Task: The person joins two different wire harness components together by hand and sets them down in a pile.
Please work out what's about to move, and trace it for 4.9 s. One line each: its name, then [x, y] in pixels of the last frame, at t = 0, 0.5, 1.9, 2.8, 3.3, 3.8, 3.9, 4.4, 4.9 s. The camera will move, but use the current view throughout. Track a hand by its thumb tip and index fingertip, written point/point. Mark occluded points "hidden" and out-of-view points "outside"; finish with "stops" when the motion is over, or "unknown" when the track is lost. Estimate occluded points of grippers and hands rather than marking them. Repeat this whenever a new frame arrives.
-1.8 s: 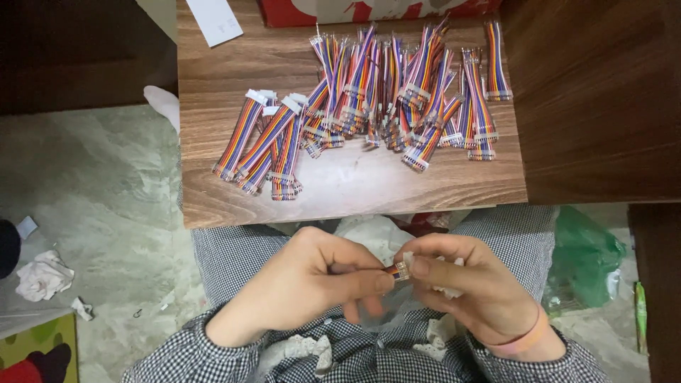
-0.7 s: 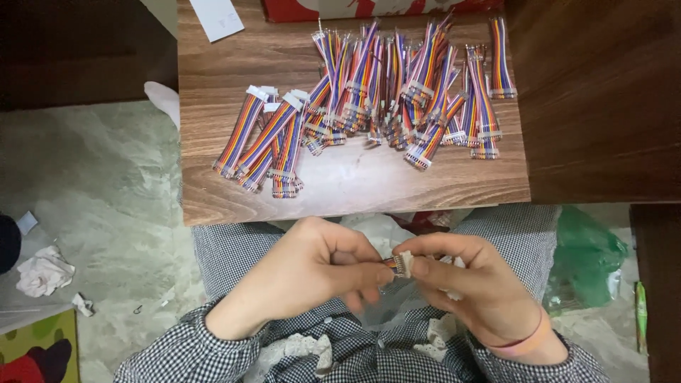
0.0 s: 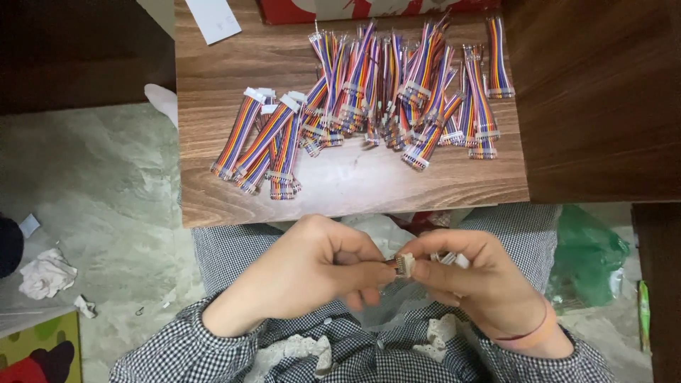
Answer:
left hand: [386, 276]/[383, 291] [380, 275]/[379, 290] [386, 276]/[381, 290] [382, 279]/[385, 296] [386, 278]/[384, 298] [390, 280]/[378, 304] stops

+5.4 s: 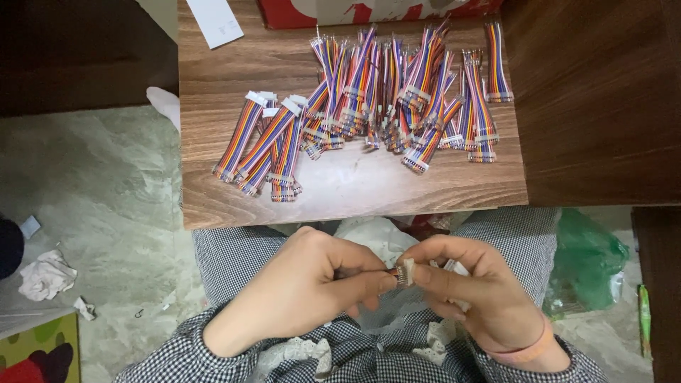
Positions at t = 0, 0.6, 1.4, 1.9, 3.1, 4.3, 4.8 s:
rainbow ribbon cable: [393, 272] [388, 264] [388, 254] [383, 257] [386, 258] [379, 220] [374, 223]
white connector housing: [409, 270] [405, 264] [401, 252] [394, 259] [397, 257] [365, 184] [370, 188]
handful of white connector housings: [455, 270] [455, 270] [449, 261] [442, 266] [445, 262] [440, 267] [431, 275]
left hand: [386, 286]/[382, 306] [382, 275]/[375, 296] [383, 275]/[382, 286] [372, 268]/[371, 282] [375, 270]/[370, 285] [390, 243]/[382, 222] [394, 244]/[401, 209]
right hand: [419, 272]/[405, 264] [410, 276]/[399, 266] [409, 264]/[401, 252] [402, 267]/[394, 255] [405, 265]/[395, 253] [398, 257]/[393, 262] [386, 270]/[380, 266]

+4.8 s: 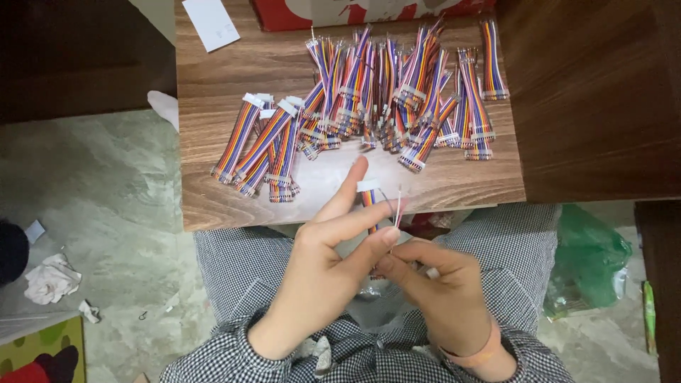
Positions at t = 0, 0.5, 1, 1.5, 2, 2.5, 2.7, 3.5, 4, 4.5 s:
rainbow ribbon cable: [373, 220] [376, 235] [397, 251] [395, 245] [372, 263] [391, 253] [392, 257] [399, 265] [391, 257] [389, 247]
white connector housing: [368, 185] [391, 212] [411, 237] [411, 241] [411, 244] [412, 248] [412, 253] [421, 261] [408, 256] [403, 245]
handful of white connector housings: [432, 272] [468, 278] [463, 245] [465, 255] [474, 261] [465, 252] [465, 252] [469, 261] [466, 261] [456, 256]
left hand: [393, 241]/[399, 206] [390, 271]/[400, 265] [399, 291]/[403, 288] [391, 268]/[397, 262] [392, 275]/[395, 267] [388, 276]/[393, 270] [395, 289]/[389, 288] [394, 290]/[391, 291] [383, 279]/[381, 288] [386, 269]/[386, 277]
right hand: [386, 268]/[380, 263] [434, 241]/[415, 234] [424, 242]/[409, 237] [424, 248]/[408, 220] [427, 262]/[413, 249] [424, 262]/[409, 223] [423, 257]/[408, 238] [432, 264]/[411, 245] [415, 266]/[405, 248] [412, 257]/[404, 239]

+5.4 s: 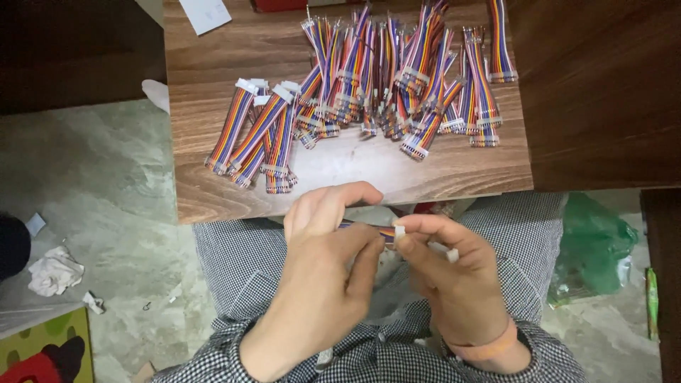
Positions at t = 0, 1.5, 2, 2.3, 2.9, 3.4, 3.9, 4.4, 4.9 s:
rainbow ribbon cable: [381, 233] [268, 127] stops
white connector housing: [399, 232] [286, 84] stops
rainbow ribbon cable: [429, 124] [467, 156] [408, 184] [385, 211] [390, 275] [404, 231] [416, 251] [410, 246] [403, 258]
white connector housing: hidden hidden hidden hidden hidden [427, 214] [404, 235] [403, 238] [411, 252]
handful of white connector housings: [449, 254] [480, 218] [457, 235] [454, 256] [492, 229] [458, 252] [442, 274] [452, 283] [464, 286]
left hand: [374, 252]/[387, 247] [417, 189]/[413, 193] [415, 219]/[429, 202] [392, 190]/[415, 186] [425, 243]/[435, 250] [394, 237]/[409, 237] [404, 262]/[413, 271] [397, 259]/[406, 268] [395, 269]/[389, 286]
right hand: [405, 243]/[401, 221] [443, 196]/[432, 216] [411, 239]/[408, 236] [408, 270]/[393, 256] [433, 219]/[418, 219] [446, 218]/[423, 194] [421, 244]/[404, 220] [419, 250]/[403, 233] [426, 254]/[407, 243]

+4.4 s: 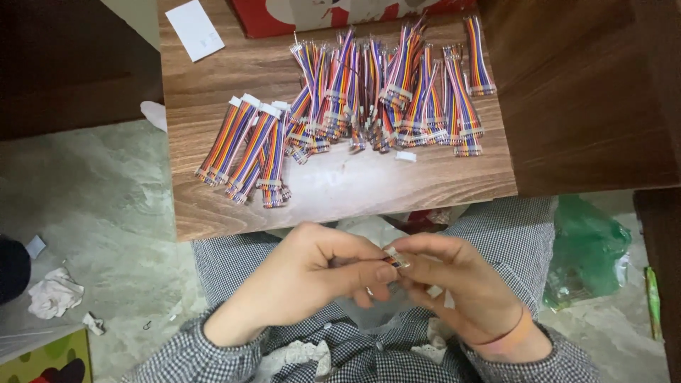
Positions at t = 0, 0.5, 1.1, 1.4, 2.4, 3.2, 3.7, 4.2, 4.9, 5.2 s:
rainbow ribbon cable: [394, 262] [387, 273] [385, 267] [382, 269] [381, 255] [376, 259] [378, 253] [386, 245] [378, 242] [289, 167]
white connector housing: [392, 252] [399, 266] [399, 264] [396, 267] [392, 251] [385, 259] [388, 251] [397, 245] [388, 243] [303, 157]
handful of white connector housings: [441, 295] [451, 297] [455, 295] hidden hidden [423, 267] [427, 259] [435, 254] [426, 251] [467, 185]
left hand: [383, 274]/[393, 282] [381, 284]/[378, 300] [382, 280]/[374, 295] [380, 278]/[370, 297] [373, 269]/[363, 292] [367, 270]/[358, 289] [370, 262]/[365, 267] [378, 260]/[370, 249] [372, 263]/[373, 258] [294, 184]/[288, 177]
right hand: [408, 264]/[391, 248] [413, 267]/[394, 257] [412, 268]/[396, 254] [405, 278]/[393, 262] [400, 264]/[392, 247] [390, 272]/[384, 253] [397, 263]/[391, 245] [406, 252]/[398, 239] [398, 251]/[389, 237] [425, 172]/[420, 182]

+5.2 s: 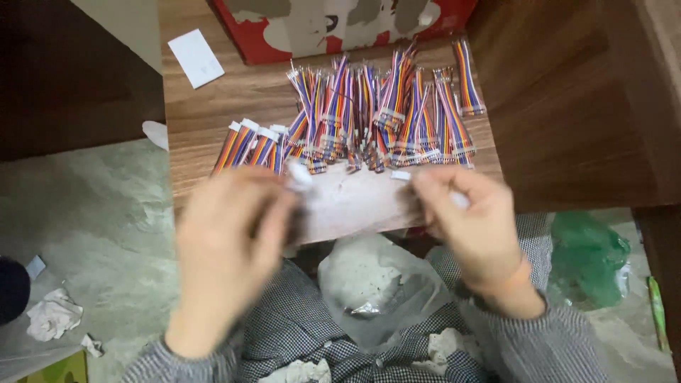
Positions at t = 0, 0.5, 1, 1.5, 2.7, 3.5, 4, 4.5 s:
rainbow ribbon cable: [285, 185] [249, 174] stops
white connector housing: [299, 176] [275, 145] stops
rainbow ribbon cable: [426, 126] [436, 115] [374, 200] [373, 289] [377, 285] [361, 300] [381, 284] [381, 283]
white connector housing: hidden hidden hidden hidden [400, 241] [387, 278] [400, 280] [398, 278]
handful of white connector housings: [459, 199] [463, 192] [434, 252] hidden [420, 287] [433, 309] [452, 305] [452, 304]
left hand: [291, 202]/[285, 195] [300, 194]/[301, 181] [388, 230]/[406, 224] [390, 263]/[408, 266] [374, 296]/[388, 296] [376, 310]/[389, 305] [377, 296]/[378, 313] [376, 295]/[375, 314]
right hand: [418, 187]/[413, 196] [445, 162]/[437, 162] [398, 254]/[389, 247] [416, 237]/[390, 239] [413, 230]/[390, 238] [402, 286]/[386, 264] [412, 282]/[395, 273] [410, 281]/[395, 268]

